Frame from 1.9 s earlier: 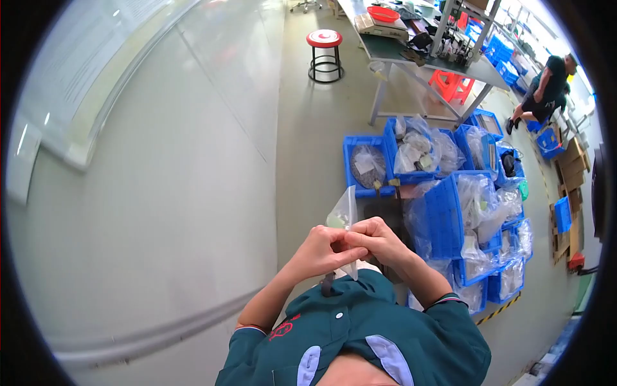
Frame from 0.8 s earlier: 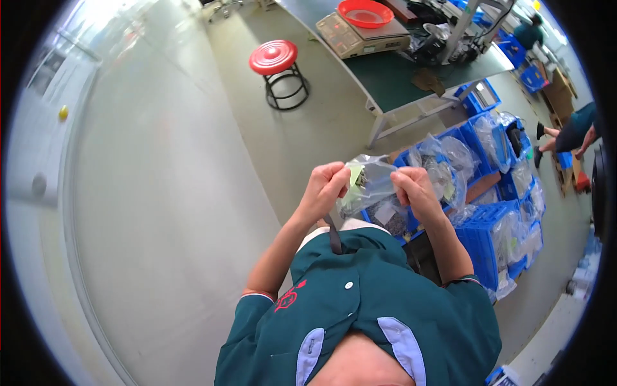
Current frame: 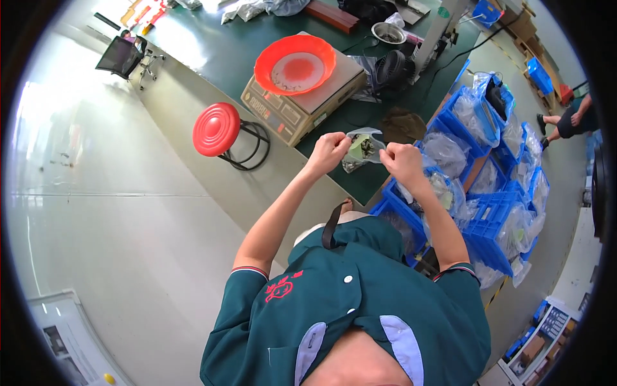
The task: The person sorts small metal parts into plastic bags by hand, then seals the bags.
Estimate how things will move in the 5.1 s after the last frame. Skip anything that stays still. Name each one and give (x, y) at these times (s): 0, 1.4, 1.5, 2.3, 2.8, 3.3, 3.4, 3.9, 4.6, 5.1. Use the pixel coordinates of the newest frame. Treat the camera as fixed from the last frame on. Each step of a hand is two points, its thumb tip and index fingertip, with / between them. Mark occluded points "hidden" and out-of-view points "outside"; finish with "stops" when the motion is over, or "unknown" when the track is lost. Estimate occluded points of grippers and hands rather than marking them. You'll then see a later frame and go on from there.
clear zip bag of small metal parts: (362, 150) (355, 131) (356, 136) (330, 88) stops
light green paper label card: (359, 148) (366, 137) (368, 140) (385, 137) (382, 142) (382, 139) (382, 140) (382, 144) (386, 139) (384, 138)
left hand: (349, 138)/(342, 152) (357, 141)/(351, 152) (359, 147)/(352, 157) (360, 143)/(376, 122) (354, 135)/(359, 126) (354, 130)/(358, 122) (355, 130)/(359, 123) (357, 133)/(360, 129) (363, 127)/(361, 125) (361, 125)/(360, 128)
right hand: (384, 150)/(392, 157) (386, 144)/(389, 141) (377, 147)/(384, 148) (398, 139)/(396, 129) (395, 163)/(395, 149) (395, 159)/(393, 152) (395, 159)/(394, 152) (396, 162)/(393, 157) (400, 143)/(399, 147) (399, 141)/(400, 147)

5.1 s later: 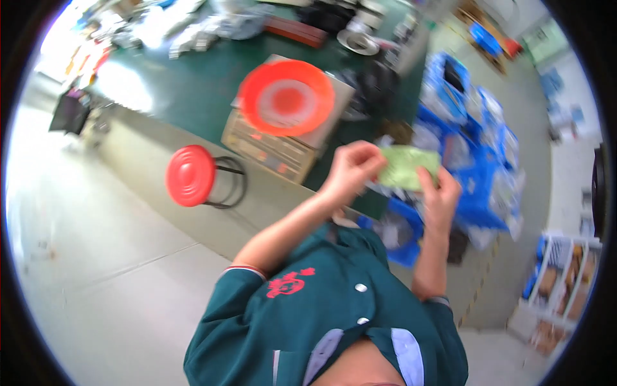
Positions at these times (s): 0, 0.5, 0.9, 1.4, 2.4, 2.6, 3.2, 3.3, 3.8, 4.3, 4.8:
clear zip bag of small metal parts: (387, 146) (387, 146) (387, 146) (387, 146) (400, 165) (395, 166) (382, 164) (381, 165) (381, 175) (376, 173) (376, 173)
light green paper label card: (408, 168) (400, 168) (388, 165) (430, 152) (418, 170) (417, 169) (380, 172) (380, 172) (404, 156) (356, 132) (401, 106)
left hand: (384, 160)/(383, 162) (381, 170)/(379, 173) (370, 169)/(369, 173) (351, 171)/(354, 174) (371, 178)/(361, 174) (366, 177)/(357, 177) (365, 179)/(355, 182) (364, 179)/(355, 182) (371, 174)/(362, 177) (342, 132)/(348, 129) (306, 157)/(312, 159)
right hand: (422, 169)/(421, 172) (412, 161)/(410, 161) (400, 155)/(397, 157) (443, 150)/(442, 150) (426, 170)/(426, 168) (425, 167)/(425, 167) (384, 169)/(389, 175) (384, 171)/(387, 177) (418, 155)/(411, 158) (377, 148)/(370, 129) (418, 108)/(412, 122)

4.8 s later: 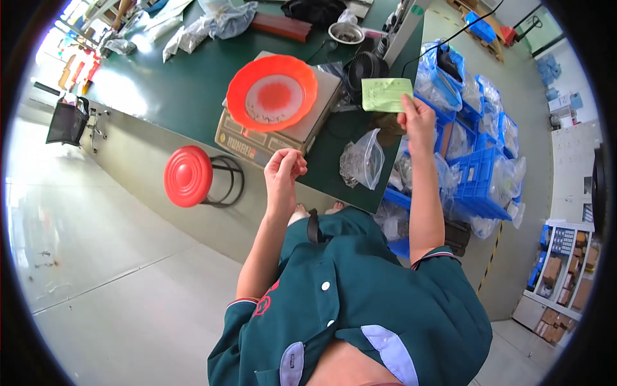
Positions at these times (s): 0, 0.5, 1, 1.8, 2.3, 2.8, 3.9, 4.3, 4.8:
clear zip bag of small metal parts: (362, 161) (362, 161) (362, 161) (362, 161) (374, 164) (376, 155) (372, 159) (370, 164) (367, 162)
light green paper label card: (387, 95) (410, 133) (397, 167) (422, 152) (385, 160) (377, 156) (369, 164) (366, 167) (365, 166)
left hand: (291, 153)/(298, 154) (323, 180)/(328, 185) (372, 170)/(376, 166) (379, 164)/(378, 161) (374, 169)/(366, 162) (370, 159)/(363, 156) (374, 160)/(368, 160) (360, 180)/(358, 176) (314, 200)/(313, 198)
right hand: (405, 96)/(399, 110) (427, 132)/(424, 146) (426, 165)/(415, 170) (441, 154)/(441, 171) (391, 158)/(399, 167) (377, 162)/(384, 159) (374, 143)/(383, 141) (369, 162)/(381, 170) (373, 154)/(381, 163)

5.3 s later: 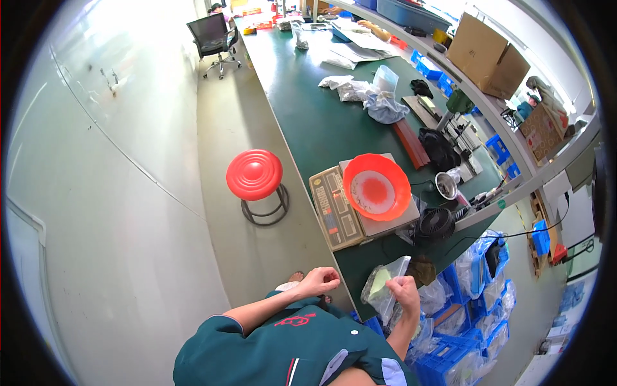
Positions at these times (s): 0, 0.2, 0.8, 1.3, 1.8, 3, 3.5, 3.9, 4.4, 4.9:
clear zip bag of small metal parts: (384, 289) (365, 287) (307, 272) (258, 243) (273, 176) (318, 134) (309, 111) (319, 120) (320, 124) (314, 123)
light green paper label card: (380, 283) (358, 292) (298, 277) (251, 248) (265, 178) (317, 134) hidden hidden hidden hidden
left hand: (338, 281)/(337, 282) (337, 265)/(343, 271) (286, 255)/(309, 258) (242, 233)/(264, 236) (218, 243)/(225, 242) (205, 184)/(206, 184) (209, 149)/(211, 149) (201, 125)/(201, 125) (201, 114)/(202, 114) (233, 96)/(234, 96)
right hand: (388, 283)/(392, 294) (370, 293)/(380, 302) (305, 272)/(317, 282) (245, 227)/(255, 244) (280, 155)/(281, 168) (328, 119)/(325, 125) (320, 105)/(316, 109) (320, 112)/(319, 118) (326, 117)/(321, 120) (318, 118)/(313, 122)

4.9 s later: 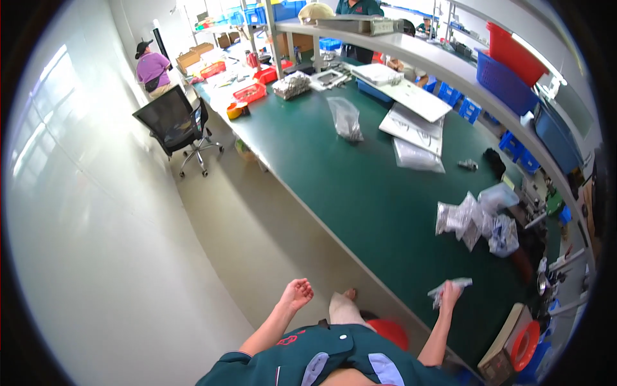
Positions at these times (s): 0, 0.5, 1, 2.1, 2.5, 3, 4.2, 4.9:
clear zip bag of small metal parts: (446, 290) (430, 246) (373, 219) stops
light green paper label card: hidden (430, 238) (371, 221) stops
left hand: (302, 280)/(305, 280) (344, 219)/(348, 220) (378, 206)/(380, 194) unknown
right hand: (449, 282)/(444, 288) (435, 248)/(438, 255) (384, 218)/(388, 222) (371, 206)/(374, 206) (369, 205)/(372, 205) (370, 207)/(373, 208) (374, 210)/(377, 210) (378, 211)/(380, 212)

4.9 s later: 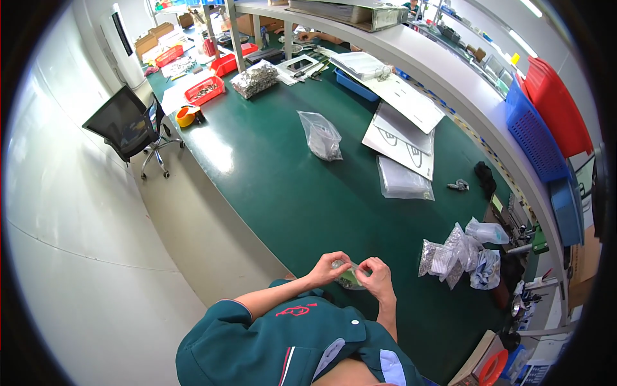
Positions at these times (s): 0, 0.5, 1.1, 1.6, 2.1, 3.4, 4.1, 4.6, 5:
light green paper label card: (350, 277) (351, 278) (350, 278) (350, 278) (351, 278) (351, 273) (344, 263) stops
right hand: (360, 269)/(363, 270) (361, 274)/(366, 274) (364, 276)/(369, 276) (359, 271)/(363, 272) (359, 271)/(362, 271) (374, 278)/(376, 277) (411, 283)/(413, 282) (357, 274)/(366, 266) (354, 268)/(360, 269)

